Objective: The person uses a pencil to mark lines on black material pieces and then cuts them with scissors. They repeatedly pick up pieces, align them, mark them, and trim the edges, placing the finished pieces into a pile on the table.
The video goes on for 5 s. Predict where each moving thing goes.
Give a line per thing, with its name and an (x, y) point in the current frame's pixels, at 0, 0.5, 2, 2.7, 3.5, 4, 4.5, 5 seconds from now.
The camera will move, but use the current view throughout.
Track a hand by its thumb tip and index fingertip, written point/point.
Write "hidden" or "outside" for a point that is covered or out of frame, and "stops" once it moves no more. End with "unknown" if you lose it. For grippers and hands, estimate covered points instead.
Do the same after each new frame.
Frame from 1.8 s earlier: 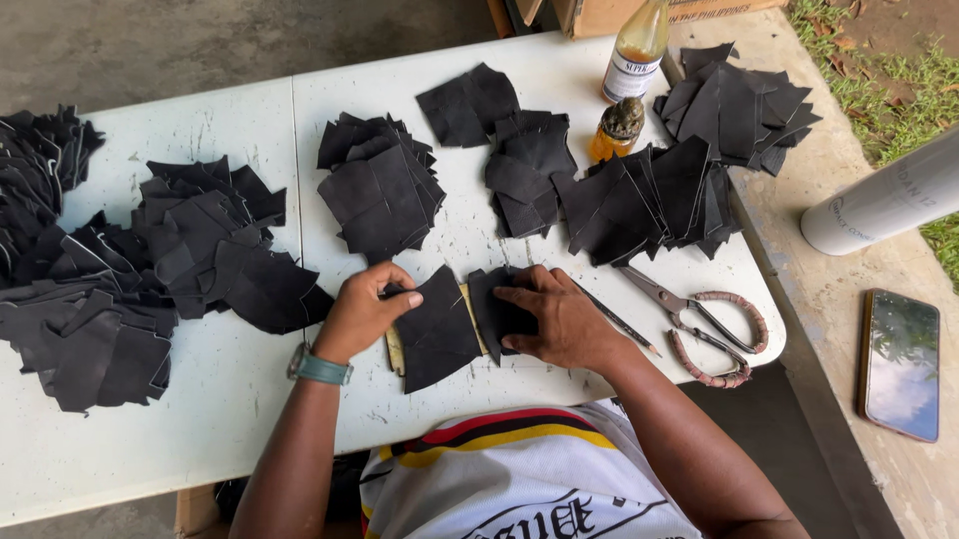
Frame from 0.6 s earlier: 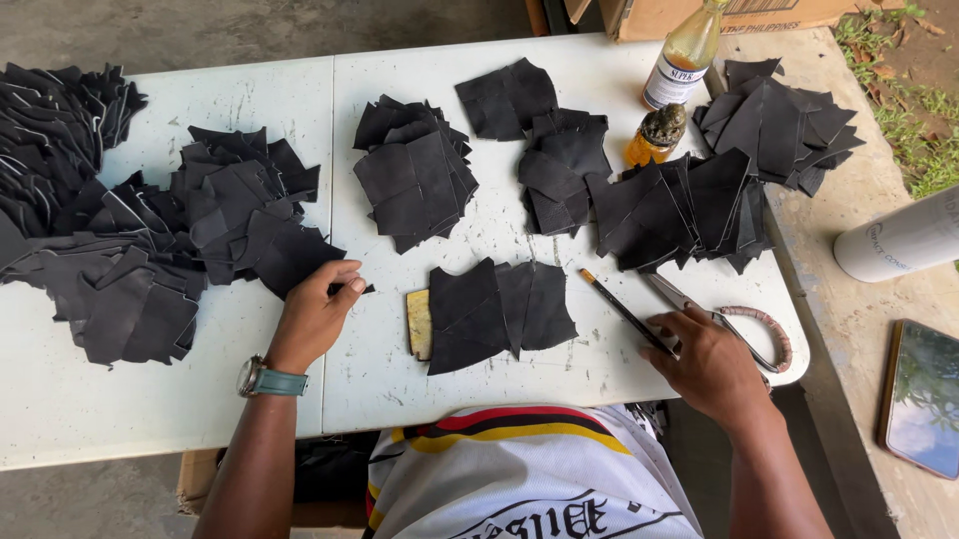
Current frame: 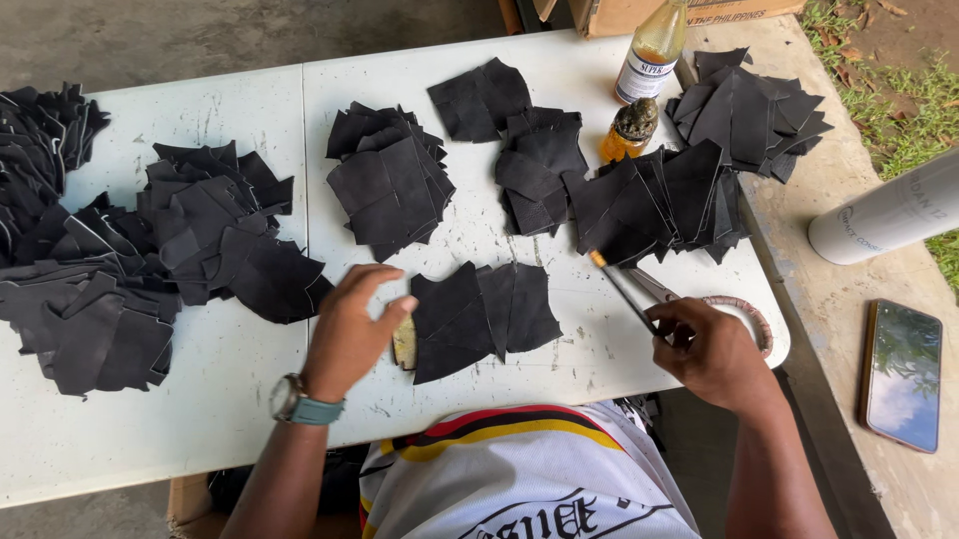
black pencil: (629, 296) (572, 287) (590, 296) (611, 331) stops
scissors with wrapped handles: (704, 311) (704, 311) (704, 311) (700, 323) (619, 258) (564, 289) (556, 289) (557, 285)
black leather piece with seam: (520, 307) (520, 307) (520, 307) (522, 224) (529, 236) (494, 158) (497, 162) (502, 206)
left hand: (413, 302)/(402, 275) (484, 342)/(469, 295) (492, 328)/(509, 283) (490, 245)/(478, 227) (530, 284)/(527, 238) (515, 212)/(503, 164) (517, 215)/(506, 168) (523, 255)/(515, 205)
right hand: (659, 345)/(652, 320) (530, 304)/(534, 291) (588, 347)/(596, 334) (729, 354)/(721, 317) (544, 302)/(574, 304) (524, 325)/(534, 319) (522, 313)/(534, 328) (522, 308)/(534, 319)

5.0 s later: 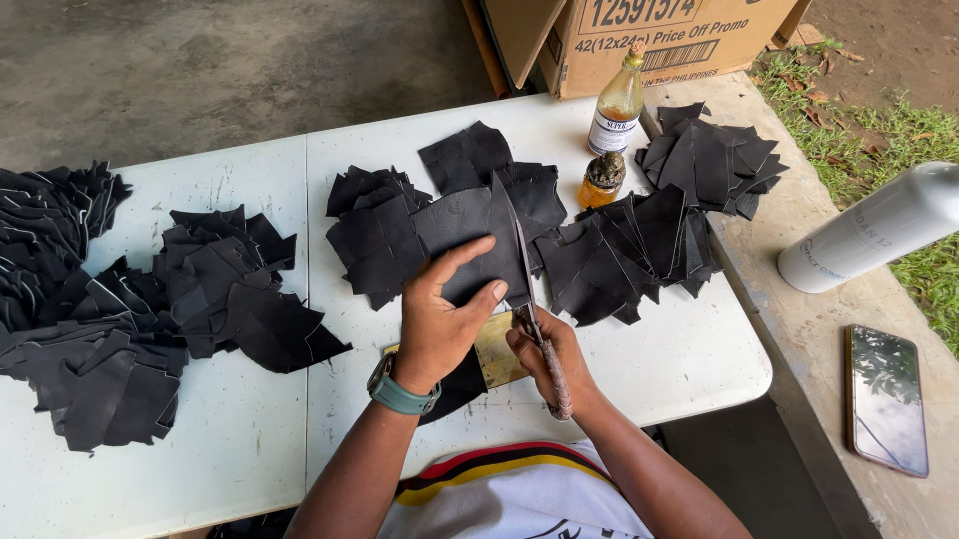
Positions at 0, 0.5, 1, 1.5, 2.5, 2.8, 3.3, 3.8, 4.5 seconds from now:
black pencil: (578, 350) (578, 350) (578, 350) (578, 350) (578, 350) (578, 350) (578, 350) (571, 321) (575, 363)
scissors with wrapped handles: (533, 311) (534, 318) (524, 321) (669, 344) (748, 341) (759, 356) stops
black leather piece with curved notch: (456, 382) (456, 382) (456, 382) (456, 382) (456, 382) (456, 382) (456, 382) (456, 382) (472, 369)
black leather piece with seam: (469, 243) (481, 277) (474, 278) (459, 345) (468, 343) (468, 343) (468, 343) (468, 343) (476, 350)
jagged black leather piece: (527, 201) (527, 201) (527, 201) (527, 201) (527, 201) (531, 215) (532, 180) (523, 187) (523, 187)
thin black leather strip: hidden hidden hidden (497, 282) (538, 331) (595, 416) stops
small stack of black leather pieces: (532, 201) (532, 201) (532, 201) (532, 201) (532, 201) (536, 221) (532, 192) (522, 196) (522, 196)
left hand: (502, 285)/(492, 240) (508, 316)/(496, 271) (498, 316)/(489, 272) (478, 328)/(465, 301) (501, 323)/(510, 323) (534, 296)/(541, 249) (518, 254)/(515, 218) (441, 376)/(398, 328) (450, 359)/(427, 310)
right hand: (510, 336)/(521, 346) (508, 339)/(503, 324) (498, 341)/(498, 340) (676, 377)/(683, 339) (725, 357)/(747, 328) (595, 331)/(585, 298) (582, 320)/(570, 291) (586, 369)/(586, 369) (483, 385)/(480, 319)

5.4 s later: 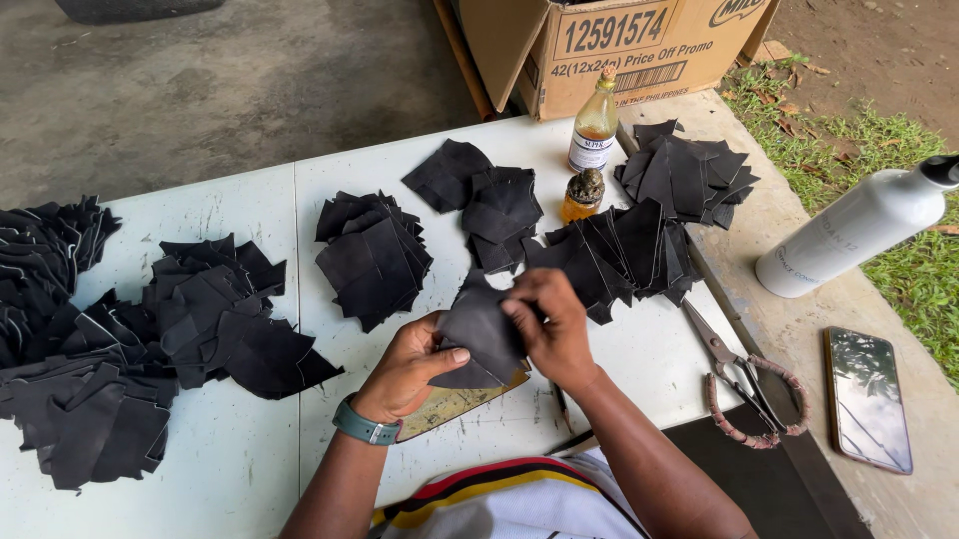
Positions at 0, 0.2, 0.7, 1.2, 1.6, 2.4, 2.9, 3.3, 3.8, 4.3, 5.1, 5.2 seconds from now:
yellow rectangular template: (450, 398) (450, 398) (450, 398) (450, 398) (450, 398) (446, 375) (425, 363) (425, 351) (477, 352) stops
black leather piece with curved notch: (474, 341) (464, 317) (460, 311) (466, 320) (475, 335) (563, 263) (547, 272) (553, 259) stops
black leather piece with seam: (494, 317) (565, 266) (532, 289) (528, 302) (498, 330) (571, 264) (557, 272) hidden hidden hidden hidden hidden
squarish black leather piece: (369, 271) (369, 271) (369, 271) (369, 271) (369, 271) (369, 271) (369, 271) (369, 271) (400, 287) (417, 319) (443, 357) (444, 361)
jagged black leather piece: (502, 210) (502, 210) (502, 210) (502, 210) (502, 210) (502, 210) (502, 210) (494, 196) (519, 236) (523, 306) (554, 322) (556, 317)
left hand: (466, 354)/(474, 324) (454, 334)/(452, 303) (451, 331)/(448, 296) (466, 333)/(462, 294) (474, 343)/(470, 316) (566, 435)/(571, 376) (536, 452)/(544, 388) (482, 393)/(455, 330) (393, 293)/(356, 269) (389, 304)/(381, 295) (438, 416)/(423, 313) (438, 426)/(428, 324)
right hand: (509, 308)/(516, 300) (593, 263)/(596, 255) (559, 287)/(556, 269) (547, 297)/(545, 279) (499, 328)/(490, 291) (574, 275)/(594, 215) (555, 275)/(559, 241) (519, 220)/(530, 166) (551, 250)/(546, 246) (553, 327)/(540, 311) (590, 334)/(578, 318) (588, 334)/(576, 316)

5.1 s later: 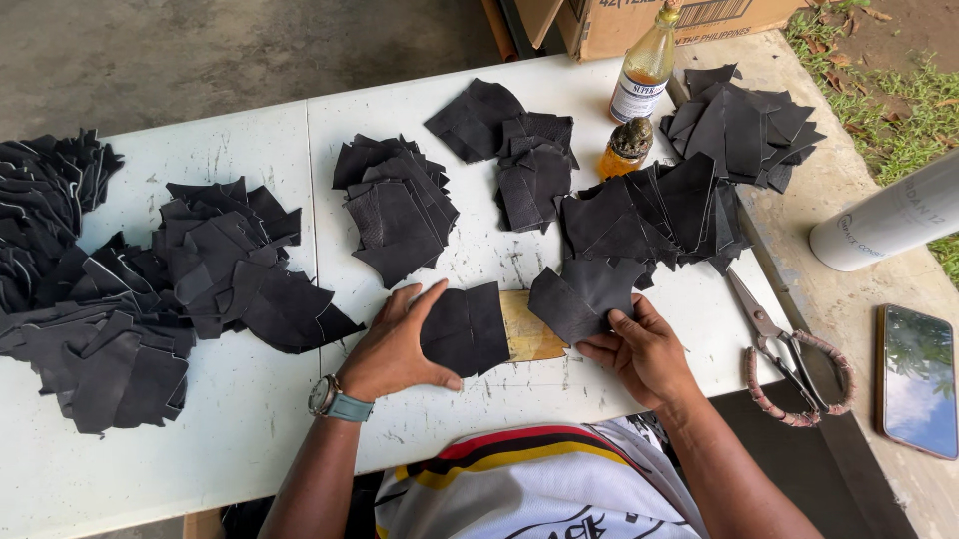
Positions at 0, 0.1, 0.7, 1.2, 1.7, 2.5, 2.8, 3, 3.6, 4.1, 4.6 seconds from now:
squarish black leather piece: (465, 329) (465, 333) (450, 342) (446, 337) (454, 331) (451, 331) (462, 336) (471, 337) (474, 356) stops
jagged black leather piece: (584, 298) (586, 292) (574, 299) (566, 307) (595, 328) (608, 334) (604, 332) (602, 331) (540, 312) (526, 314) (528, 325)
left hand: (456, 389)/(442, 282) (456, 400)/(447, 294) (441, 405)/(438, 304) (442, 400)/(426, 294) (380, 315)/(387, 261) (416, 309)/(414, 295) (426, 312)/(422, 298) (433, 314)/(429, 300) (496, 306)/(494, 288) (488, 290)/(483, 263) (502, 297)/(511, 272)
right hand: (618, 310)/(605, 293) (616, 310)/(604, 291) (603, 318)/(596, 288) (593, 318)/(594, 282) (619, 320)/(606, 286) (633, 324)/(617, 290) (628, 322)/(614, 290) (627, 321)/(612, 290) (574, 325)/(568, 312) (570, 329)/(566, 323) (575, 343)/(574, 321)

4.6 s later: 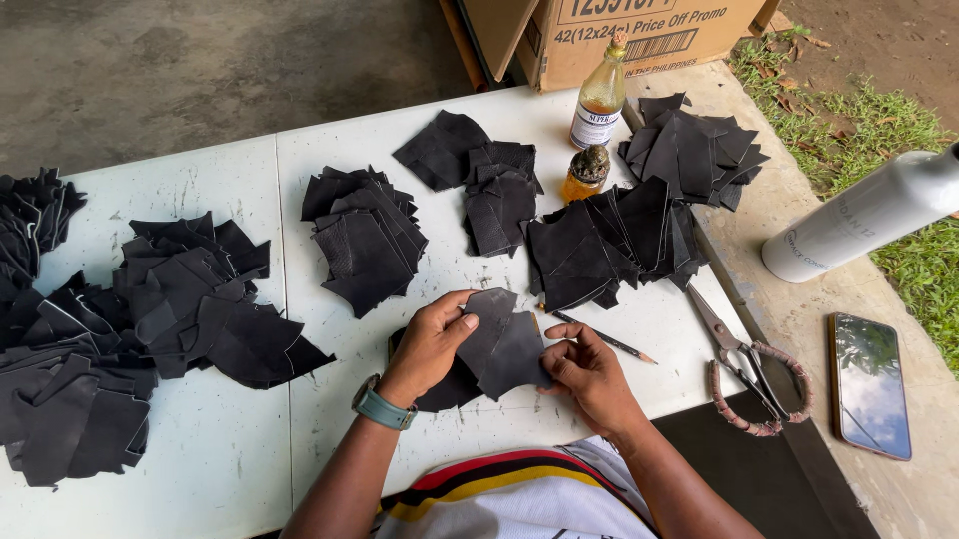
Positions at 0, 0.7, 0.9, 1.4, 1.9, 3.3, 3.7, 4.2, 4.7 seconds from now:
jagged black leather piece: (501, 343) (496, 347) (497, 348) (497, 348) (496, 346) (517, 350) (501, 353) (498, 349) (520, 336)
left hand: (475, 316)/(484, 291) (482, 325)/(481, 298) (482, 325)/(481, 299) (481, 326)/(482, 302) (479, 324)/(479, 298) (493, 332)/(487, 316) (480, 331)/(480, 314) (483, 323)/(480, 306) (520, 368)/(520, 332)
right hand: (550, 359)/(548, 337) (585, 363)/(577, 333) (592, 346)/(588, 321) (607, 351)/(597, 326) (604, 353)/(595, 325) (543, 376)/(537, 366) (547, 384)/(538, 356) (569, 354)/(565, 323) (548, 324)/(548, 306)

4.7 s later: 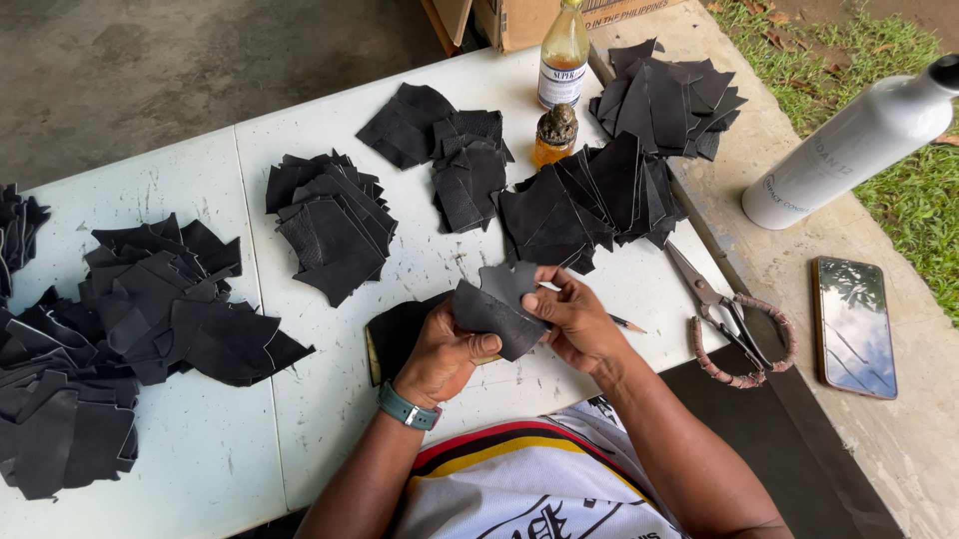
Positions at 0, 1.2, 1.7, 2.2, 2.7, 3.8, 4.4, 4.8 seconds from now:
black pencil: (622, 322) (622, 322) (622, 322) (622, 322) (622, 322) (622, 322) (583, 295) (594, 303)
jagged black leather piece: (501, 308) (481, 318) stops
left hand: (500, 341)/(499, 305) (458, 310)/(454, 283) (478, 301)/(480, 280) (465, 295)/(477, 280) (474, 297)/(478, 280) stops
right hand: (527, 294)/(529, 275) (560, 323)/(549, 289) (556, 320)/(546, 289) (556, 321)/(550, 289) (556, 319)/(550, 288) (541, 303)/(525, 277) (562, 303)/(553, 279) (493, 343)/(482, 314)

